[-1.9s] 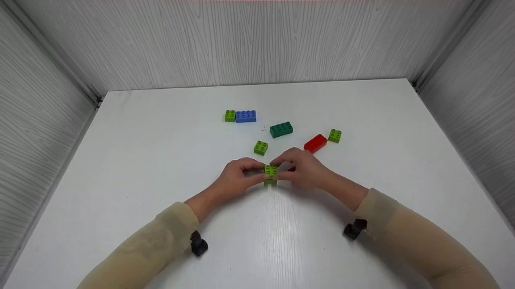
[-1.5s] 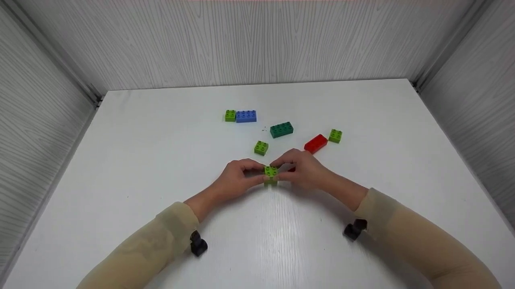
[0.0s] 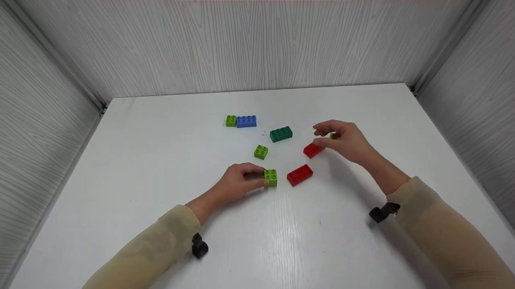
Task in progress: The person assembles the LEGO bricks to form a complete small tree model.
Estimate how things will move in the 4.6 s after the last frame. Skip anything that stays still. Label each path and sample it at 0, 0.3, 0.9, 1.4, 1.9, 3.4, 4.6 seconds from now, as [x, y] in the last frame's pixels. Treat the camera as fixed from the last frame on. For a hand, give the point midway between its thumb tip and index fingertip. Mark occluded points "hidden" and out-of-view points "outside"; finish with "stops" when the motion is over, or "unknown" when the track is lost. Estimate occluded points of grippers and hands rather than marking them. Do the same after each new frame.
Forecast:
lime green square brick: [333, 136] [333, 136] [333, 140] [334, 140] [334, 139] [275, 162] [270, 172]
right hand: [310, 131] [326, 123] [330, 134] [330, 136] [330, 135] [273, 159] [268, 168]

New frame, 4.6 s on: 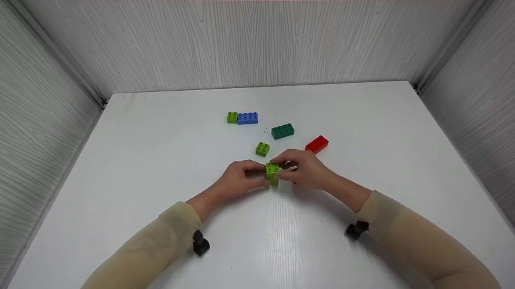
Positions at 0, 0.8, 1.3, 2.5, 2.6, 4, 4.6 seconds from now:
right hand: [269, 166] [271, 164] [271, 165] [272, 165] [274, 163] [294, 170] [294, 170]

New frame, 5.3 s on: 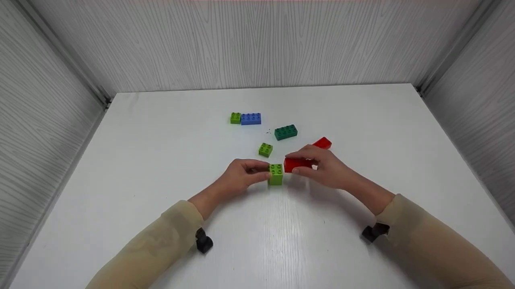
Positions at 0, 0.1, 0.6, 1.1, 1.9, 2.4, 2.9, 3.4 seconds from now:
left hand: [268, 167] [268, 167] [268, 167] [268, 168] [268, 168] [260, 147] [253, 107] [257, 110]

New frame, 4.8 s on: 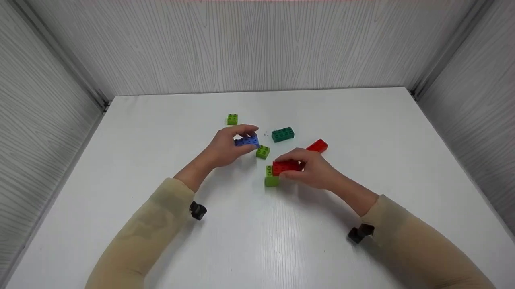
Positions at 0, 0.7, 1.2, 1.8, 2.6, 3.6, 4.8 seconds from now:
blue rectangular brick: [247, 141] [256, 164] [259, 167] stops
left hand: [254, 135] [263, 158] [266, 163] stops
right hand: [275, 164] [275, 165] [275, 164] [274, 165] [273, 165] [292, 151] [313, 143]

